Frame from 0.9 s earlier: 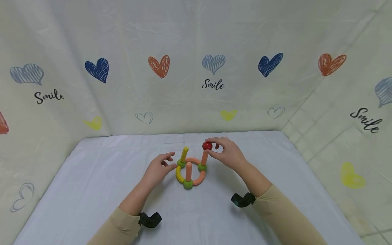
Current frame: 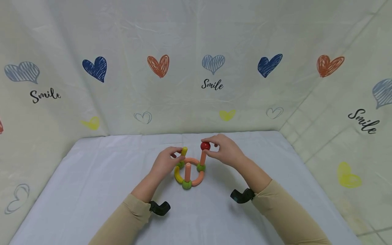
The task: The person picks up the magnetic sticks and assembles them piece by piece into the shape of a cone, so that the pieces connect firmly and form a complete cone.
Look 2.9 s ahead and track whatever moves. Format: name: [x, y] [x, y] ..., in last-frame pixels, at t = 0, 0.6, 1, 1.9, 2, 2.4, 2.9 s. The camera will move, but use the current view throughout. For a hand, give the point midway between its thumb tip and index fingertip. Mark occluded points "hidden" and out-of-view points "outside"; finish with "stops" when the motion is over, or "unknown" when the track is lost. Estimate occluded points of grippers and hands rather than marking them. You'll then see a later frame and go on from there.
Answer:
red magnetic ball: [205, 146] [195, 147] [192, 147] [192, 147] [191, 147] [191, 148] [190, 152]
left hand: [189, 154] [192, 155] [192, 155] [190, 167] [192, 170] stops
right hand: [208, 148] [198, 149] [194, 149] [194, 149] [194, 149] [194, 148] [193, 152]

